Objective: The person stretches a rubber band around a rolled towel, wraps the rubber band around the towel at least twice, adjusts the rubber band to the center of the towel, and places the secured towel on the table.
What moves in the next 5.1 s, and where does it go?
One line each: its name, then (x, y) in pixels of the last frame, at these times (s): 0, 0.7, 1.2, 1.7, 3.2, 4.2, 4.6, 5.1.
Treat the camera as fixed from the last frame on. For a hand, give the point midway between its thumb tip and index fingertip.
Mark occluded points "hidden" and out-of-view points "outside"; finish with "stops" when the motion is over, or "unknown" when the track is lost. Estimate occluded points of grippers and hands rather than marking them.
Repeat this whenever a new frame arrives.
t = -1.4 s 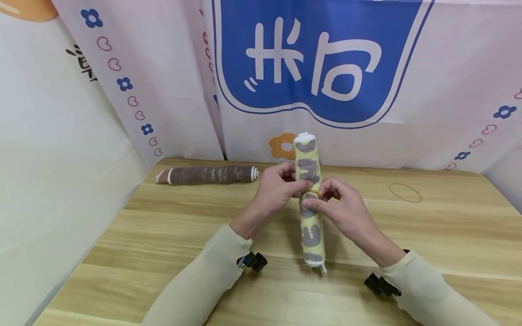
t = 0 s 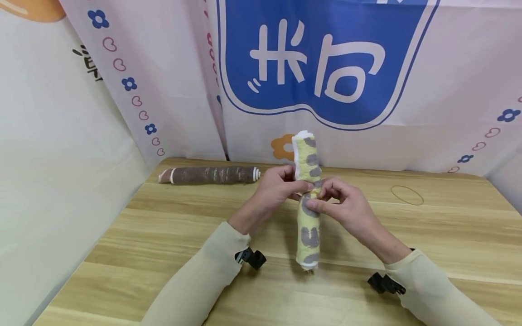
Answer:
yellow and gray rolled towel: (308, 199) (310, 192) (309, 197) (307, 198) (309, 190) (311, 188) (314, 185) (319, 181)
right hand: (307, 200) (309, 195) (307, 197) (306, 203) (303, 192) (306, 191) (309, 189) (314, 184)

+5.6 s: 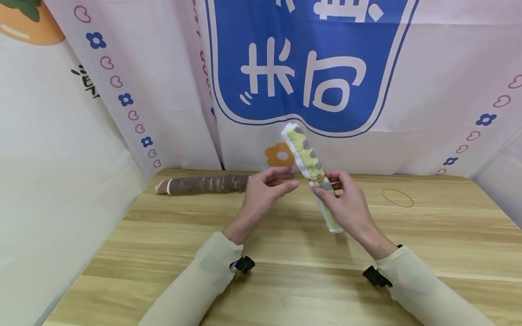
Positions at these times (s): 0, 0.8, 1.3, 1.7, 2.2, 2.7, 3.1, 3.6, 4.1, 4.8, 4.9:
yellow and gray rolled towel: (316, 180) (333, 168) (341, 166) (351, 165) (363, 162) (375, 162) (381, 163) (391, 167) (397, 170) (403, 175) (403, 175)
left hand: (287, 176) (269, 172) (257, 174) (248, 175) (238, 173) (229, 174) (230, 175) (231, 177) (232, 180) stops
right hand: (312, 182) (328, 172) (338, 169) (346, 168) (361, 164) (372, 165) (378, 165) (387, 169) (393, 171) (400, 175) (400, 175)

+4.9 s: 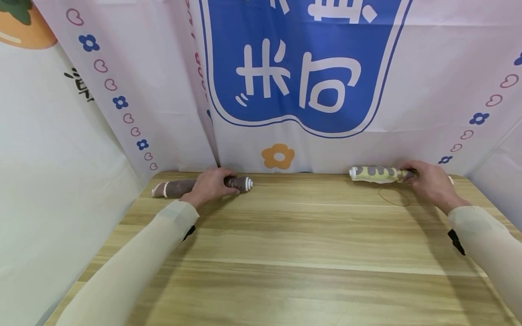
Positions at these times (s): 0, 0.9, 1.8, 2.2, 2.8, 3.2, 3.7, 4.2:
brown rolled towel: (202, 187) (202, 188) (202, 187) (200, 188) (202, 191) (207, 192) stops
right hand: (396, 174) (393, 177) (391, 177) (392, 174) (389, 185) (392, 192) (396, 196) (398, 196)

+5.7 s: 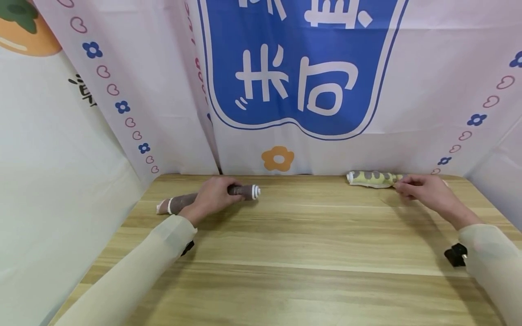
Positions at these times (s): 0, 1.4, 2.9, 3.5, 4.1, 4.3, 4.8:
brown rolled towel: (209, 199) (224, 203) (245, 209) (254, 211) (256, 213) (260, 214) (261, 215)
thin tan rubber band: (393, 190) (368, 191) (334, 197) (331, 199) (329, 200) stops
left hand: (236, 192) (251, 192) (273, 198) (281, 199) (284, 203) (287, 205) (290, 208)
right hand: (387, 186) (361, 180) (332, 187) (328, 188) (324, 191) stops

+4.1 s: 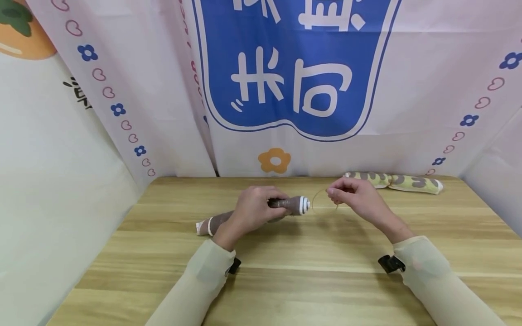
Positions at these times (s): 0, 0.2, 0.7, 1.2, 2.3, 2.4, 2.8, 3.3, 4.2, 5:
brown rolled towel: (253, 215) (256, 216) (258, 217) (260, 220) (261, 220) (261, 220) (265, 221) (268, 223) (263, 219) (262, 217)
thin tan rubber band: (325, 201) (325, 200) (322, 200) (320, 204) (316, 208) (318, 208) (318, 207) (320, 205) (314, 207) (311, 205)
left hand: (280, 205) (283, 206) (287, 209) (290, 213) (294, 211) (294, 211) (296, 212) (296, 218) (294, 209) (292, 210)
right hand: (320, 192) (320, 191) (317, 190) (310, 196) (304, 200) (306, 199) (308, 199) (315, 196) (305, 199) (304, 200)

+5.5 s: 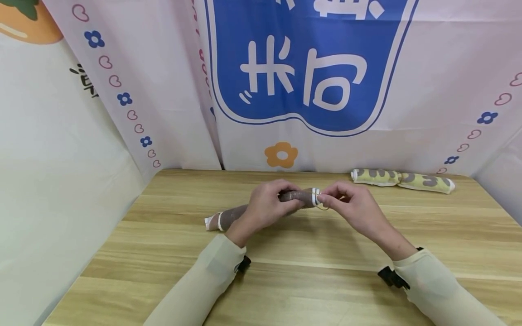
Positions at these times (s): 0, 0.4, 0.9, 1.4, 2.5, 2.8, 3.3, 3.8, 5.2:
brown rolled towel: (263, 208) (262, 207) (261, 207) (263, 207) (269, 203) (275, 203) stops
thin tan rubber band: (319, 199) (312, 195) (307, 196) (306, 195) (299, 191) (304, 192) (304, 193) (302, 195) (304, 190)
left hand: (295, 198) (292, 194) (290, 190) (289, 190) (285, 182) (288, 182) (287, 180) (286, 181) (284, 177)
right hand: (312, 199) (308, 204) (304, 212) (303, 209) (303, 207) (306, 206) (304, 213) (301, 222) (308, 193)

